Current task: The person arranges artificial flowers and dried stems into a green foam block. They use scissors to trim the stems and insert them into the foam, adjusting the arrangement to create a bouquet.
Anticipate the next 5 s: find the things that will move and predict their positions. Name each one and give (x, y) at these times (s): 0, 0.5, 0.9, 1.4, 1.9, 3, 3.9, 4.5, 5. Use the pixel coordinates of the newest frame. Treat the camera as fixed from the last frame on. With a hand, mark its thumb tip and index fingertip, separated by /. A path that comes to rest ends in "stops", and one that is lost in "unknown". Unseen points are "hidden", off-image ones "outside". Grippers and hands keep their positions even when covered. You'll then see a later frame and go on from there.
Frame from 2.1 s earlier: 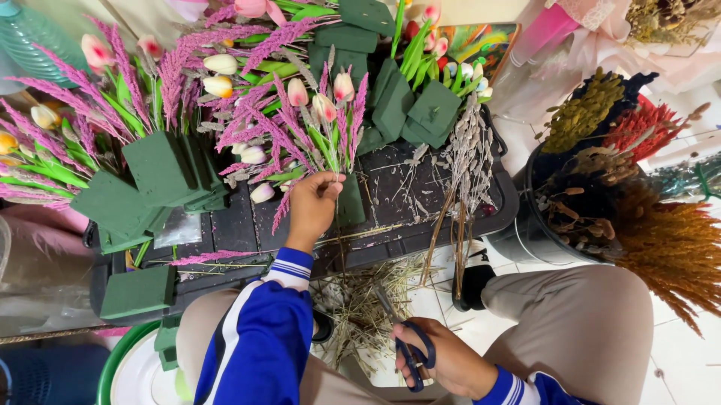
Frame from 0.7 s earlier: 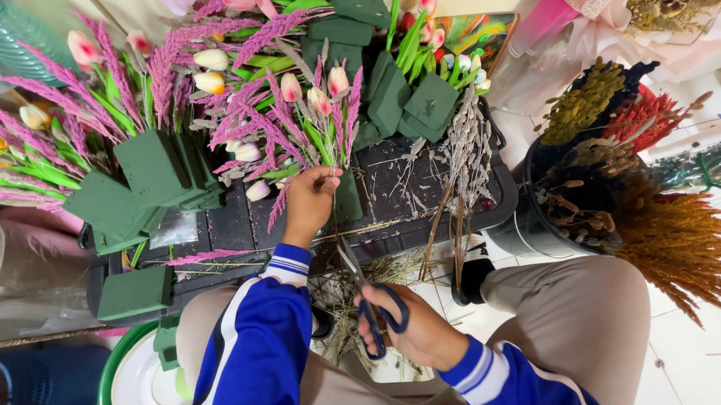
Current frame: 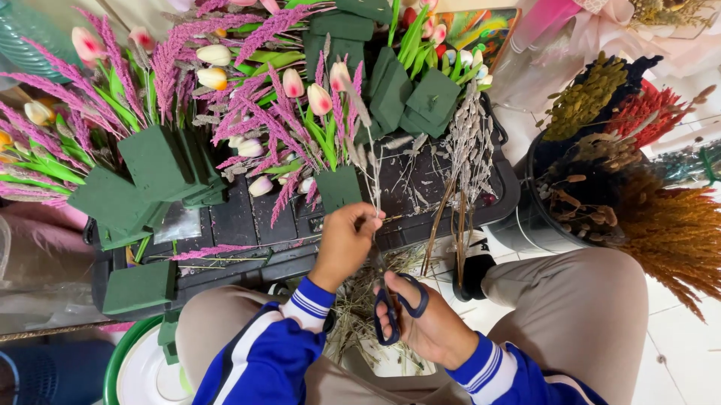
dark-handled scissors: (386, 292) (402, 287) (415, 269) (429, 252) (441, 241) (452, 226) (458, 226) (451, 227) (428, 235)
long grey dried stem: (370, 163) (364, 163) (370, 161) (388, 153) (413, 160) (416, 163) (418, 167) (407, 167) (409, 155)
left hand: (378, 219)/(383, 219) (377, 214)/(380, 208) (375, 215)/(384, 211) (377, 216)/(385, 213) (381, 218)/(389, 215) (373, 218)/(387, 214) (377, 221)/(390, 218) (378, 221)/(387, 216) (378, 211)/(382, 204)
right hand: (386, 274)/(376, 293) (394, 281)/(387, 296) (403, 274)/(405, 277) (412, 271)/(422, 253) (429, 263)/(434, 239) (456, 250)/(455, 225) (462, 247)/(460, 223) (452, 244)/(452, 222) (422, 258)/(431, 239)

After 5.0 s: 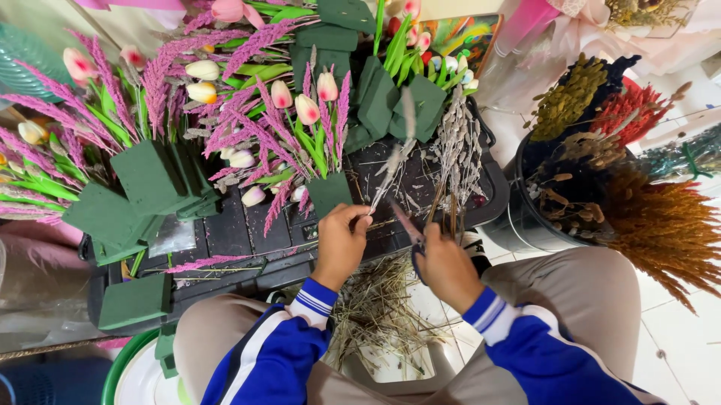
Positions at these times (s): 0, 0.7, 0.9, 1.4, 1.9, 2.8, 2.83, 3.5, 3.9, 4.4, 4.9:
dark-handled scissors: (415, 237) (387, 232) (415, 244) stops
tulip arrangement in green foam block: (314, 153) (314, 153) (314, 153) (314, 153) (314, 153) (312, 152) (313, 152) (338, 158) (360, 167) (371, 167) (378, 171)
long grey dried stem: (394, 160) (383, 153) (399, 158) (396, 161) (406, 160) (437, 151) (435, 151) (451, 167) (448, 182) (433, 103) (441, 68)
left hand: (367, 216)/(370, 209) (362, 217)/(372, 208) (374, 222)/(382, 215) (375, 224)/(382, 217) (379, 228)/(389, 222) (350, 213)/(299, 197) (352, 212)/(300, 196) (368, 229)/(327, 209) (378, 246)/(366, 198) (387, 236)/(377, 198) (392, 240)/(380, 199)
right hand: (412, 261)/(421, 242) (388, 217)/(382, 215) (393, 206)/(396, 185) (414, 198)/(413, 199) (388, 218)/(384, 216) (415, 200)/(411, 190) (413, 201)/(409, 192) (427, 198)/(426, 200) (415, 237)/(416, 238) (426, 168)/(427, 158) (414, 158)/(426, 138)

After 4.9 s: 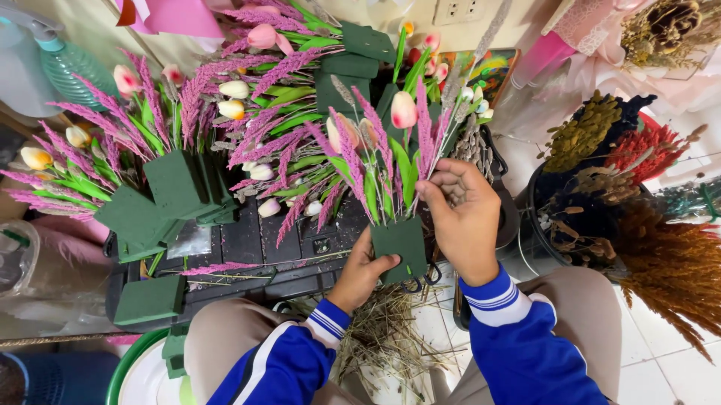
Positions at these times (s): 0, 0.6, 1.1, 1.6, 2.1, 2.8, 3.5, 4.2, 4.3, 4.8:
long grey dried stem: (453, 101) (433, 112) (439, 106) (440, 102) (429, 109) (421, 121) (422, 125) (426, 136) (423, 133) (426, 143)
right hand: (423, 182)/(435, 164) (414, 184)/(424, 168) (412, 184)/(425, 168) (412, 185)/(425, 172) (403, 196)/(413, 194) (399, 208)/(409, 206) (401, 216)/(402, 222) (405, 216)/(405, 222) (403, 219)/(403, 226) (401, 219)/(405, 230)

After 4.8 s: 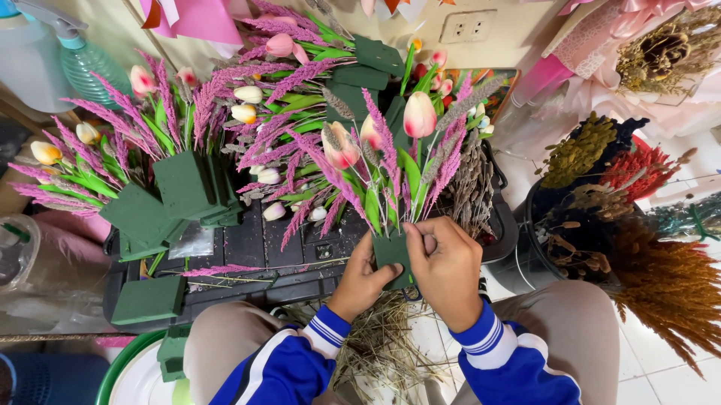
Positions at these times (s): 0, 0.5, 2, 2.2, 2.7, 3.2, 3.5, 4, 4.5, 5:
tulip arrangement in green foam block: (390, 195) (391, 197) (400, 185) (397, 184) (393, 188) (329, 154) (307, 144) (317, 154) (319, 164) (367, 179)
short grey dried sprig: hidden hidden hidden hidden hidden (417, 192) (417, 192) (417, 192) (427, 189) (480, 167)
left hand: (394, 266)/(394, 227) (395, 267)/(394, 228) (391, 248)/(378, 213) (391, 248)/(381, 217) (388, 246)/(376, 222) (338, 219)/(321, 191) (320, 211)/(300, 183) (321, 222)/(306, 194) (324, 224)/(320, 198) (367, 233)/(364, 196)
right hand: (411, 226)/(415, 237) (407, 228)/(412, 241) (415, 244)/(408, 208) (412, 244)/(405, 213) (424, 233)/(421, 214) (457, 231)/(452, 224) (405, 262)/(411, 250) (406, 223)/(417, 226) (428, 217)/(423, 220) (445, 195)/(442, 198)

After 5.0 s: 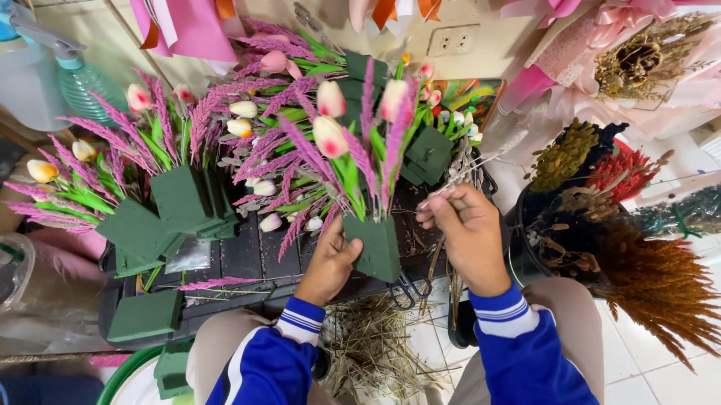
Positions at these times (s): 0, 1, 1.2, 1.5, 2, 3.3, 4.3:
tulip arrangement in green foam block: (360, 186) (327, 174) (340, 179) (337, 178) (371, 188) stops
short grey dried sprig: (467, 171) (408, 189) (425, 164) (410, 171) (442, 169) (417, 214) (414, 213)
left hand: (362, 238)/(358, 203) (329, 231)/(323, 207) (337, 234)/(330, 206) (337, 233)/(329, 205) (352, 244)/(347, 213) (361, 242)/(351, 216) (363, 245)/(352, 225)
right hand: (436, 198)/(433, 201) (409, 218)/(406, 219) (417, 207)/(412, 207) (410, 215)/(405, 213) (414, 214)/(414, 210) (400, 213)/(404, 211) (405, 216)/(402, 214)

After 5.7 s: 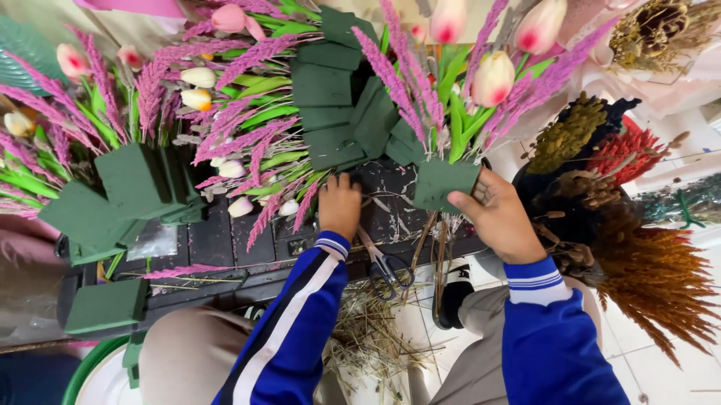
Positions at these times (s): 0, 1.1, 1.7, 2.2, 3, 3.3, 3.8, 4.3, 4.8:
tulip arrangement in green foam block: (464, 121) (407, 148) (401, 161) (404, 159) (409, 159) (411, 157) (397, 160) (395, 178) (353, 220)
small grey dried seed-head sprig: hidden (284, 150) (314, 154) (315, 154) (331, 160) (333, 155) (336, 175) hidden hidden
left hand: (353, 192)/(355, 189) (313, 167)/(309, 167) (341, 178)/(335, 176) (342, 178)/(336, 177) (357, 188)/(352, 186) (357, 191)/(353, 182) (352, 191)/(352, 188) (343, 212)/(341, 198) (334, 268)/(330, 246)
right hand: (445, 195)/(447, 169) (406, 222)/(400, 199) (398, 230)/(395, 209) (399, 229)/(397, 209) (401, 230)/(396, 209) (400, 228)/(396, 207) (394, 231)/(389, 208) (391, 225)/(389, 199) (371, 264)/(369, 253)

